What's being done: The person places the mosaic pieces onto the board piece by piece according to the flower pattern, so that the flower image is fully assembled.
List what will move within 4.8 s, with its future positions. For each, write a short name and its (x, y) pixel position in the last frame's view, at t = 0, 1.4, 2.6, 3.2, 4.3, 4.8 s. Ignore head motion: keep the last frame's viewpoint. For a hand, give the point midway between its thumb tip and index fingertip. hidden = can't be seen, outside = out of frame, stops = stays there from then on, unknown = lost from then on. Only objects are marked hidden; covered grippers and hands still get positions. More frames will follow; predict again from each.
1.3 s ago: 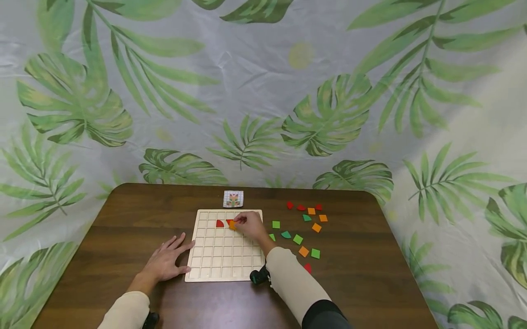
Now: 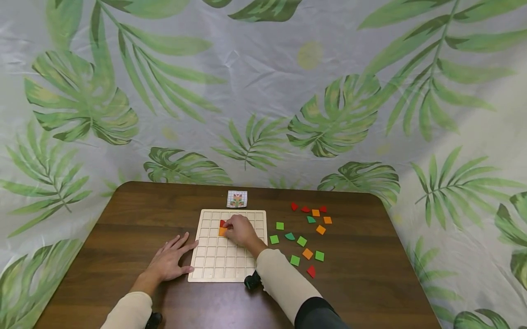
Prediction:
right hand: (228, 230) (258, 225) (324, 226) (322, 228) (324, 228) (319, 229)

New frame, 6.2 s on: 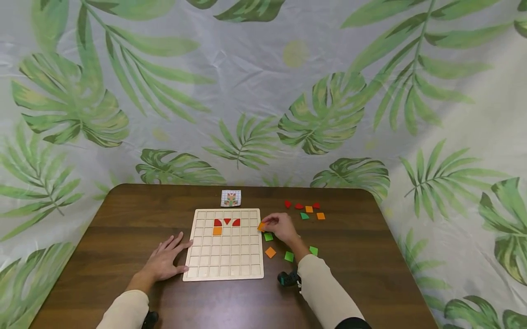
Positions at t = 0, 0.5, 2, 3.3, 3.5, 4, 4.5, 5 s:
orange square tile: (262, 227) (247, 228) (227, 227) (225, 231) stops
right hand: (265, 224) (252, 225) (231, 224) (230, 230) (230, 230) (255, 223) (287, 220) (308, 217)

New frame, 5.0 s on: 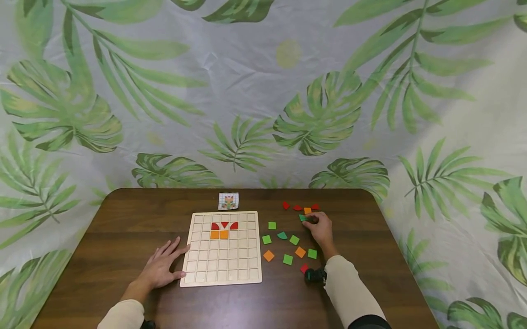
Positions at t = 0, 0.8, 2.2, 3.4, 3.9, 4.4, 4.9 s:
orange square tile: (319, 217) (320, 217) (318, 222) (283, 229) (263, 230) (247, 232) (237, 232)
right hand: (307, 218) (321, 215) (318, 220) (288, 227) (267, 228) (252, 228) (243, 227)

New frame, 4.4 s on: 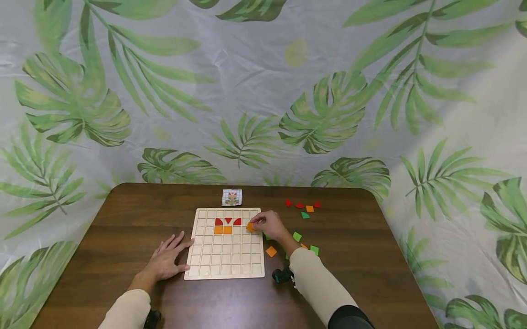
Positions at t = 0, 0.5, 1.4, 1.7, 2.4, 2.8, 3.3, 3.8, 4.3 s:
orange square tile: (250, 228) (241, 228) (238, 228) stops
right hand: (255, 224) (246, 223) (241, 225) (240, 227) (241, 228) (241, 229) (261, 236) (273, 250) (274, 251)

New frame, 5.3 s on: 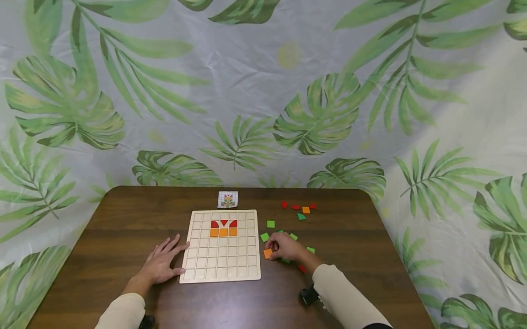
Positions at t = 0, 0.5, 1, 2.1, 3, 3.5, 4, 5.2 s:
orange square tile: (268, 253) (267, 249) (251, 244) (226, 237) (222, 241) stops
right hand: (271, 253) (269, 248) (255, 241) (230, 235) (226, 240) (231, 239) (256, 234) (283, 232)

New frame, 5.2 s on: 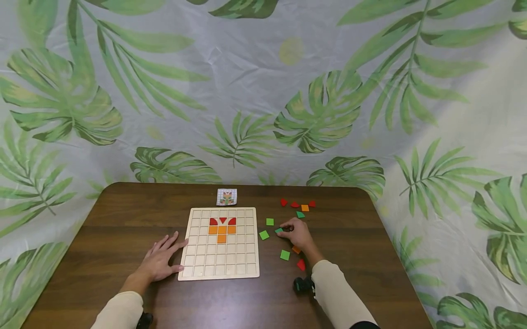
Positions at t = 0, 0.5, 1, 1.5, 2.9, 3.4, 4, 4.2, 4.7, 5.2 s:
teal quarter-circle tile: (279, 231) (279, 231) (279, 229) (262, 230) (232, 239) stops
right hand: (282, 230) (282, 230) (282, 228) (265, 229) (237, 235) (235, 238) (235, 237) (235, 236) (243, 233) (279, 219)

